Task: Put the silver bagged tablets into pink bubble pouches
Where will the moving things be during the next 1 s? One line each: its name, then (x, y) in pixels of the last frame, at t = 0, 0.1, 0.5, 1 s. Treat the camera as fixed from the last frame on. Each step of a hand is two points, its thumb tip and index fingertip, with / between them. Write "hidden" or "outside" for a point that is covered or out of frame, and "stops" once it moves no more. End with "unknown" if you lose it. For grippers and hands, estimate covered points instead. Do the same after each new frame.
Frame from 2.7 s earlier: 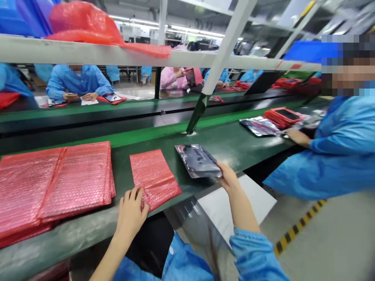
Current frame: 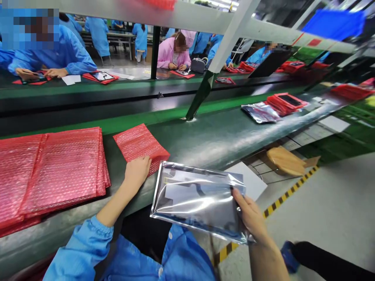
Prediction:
silver bagged tablet: (199, 201) (189, 198) (183, 193) (175, 181)
left hand: (149, 160)/(147, 162) (150, 162)/(149, 162) (147, 171)/(150, 164) (136, 172)/(136, 171)
right hand: (230, 189)/(228, 201) (221, 188)/(217, 198) (208, 188)/(200, 192) (199, 184)/(192, 188)

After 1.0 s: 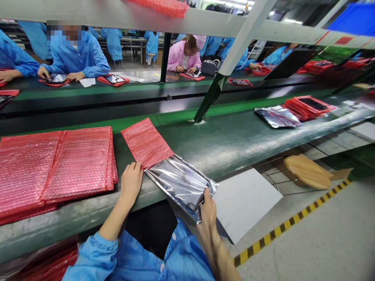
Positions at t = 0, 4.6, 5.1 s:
silver bagged tablet: (180, 183) hidden outside
pink bubble pouch: (146, 143) (161, 248) outside
left hand: (142, 170)/(143, 169) outside outside

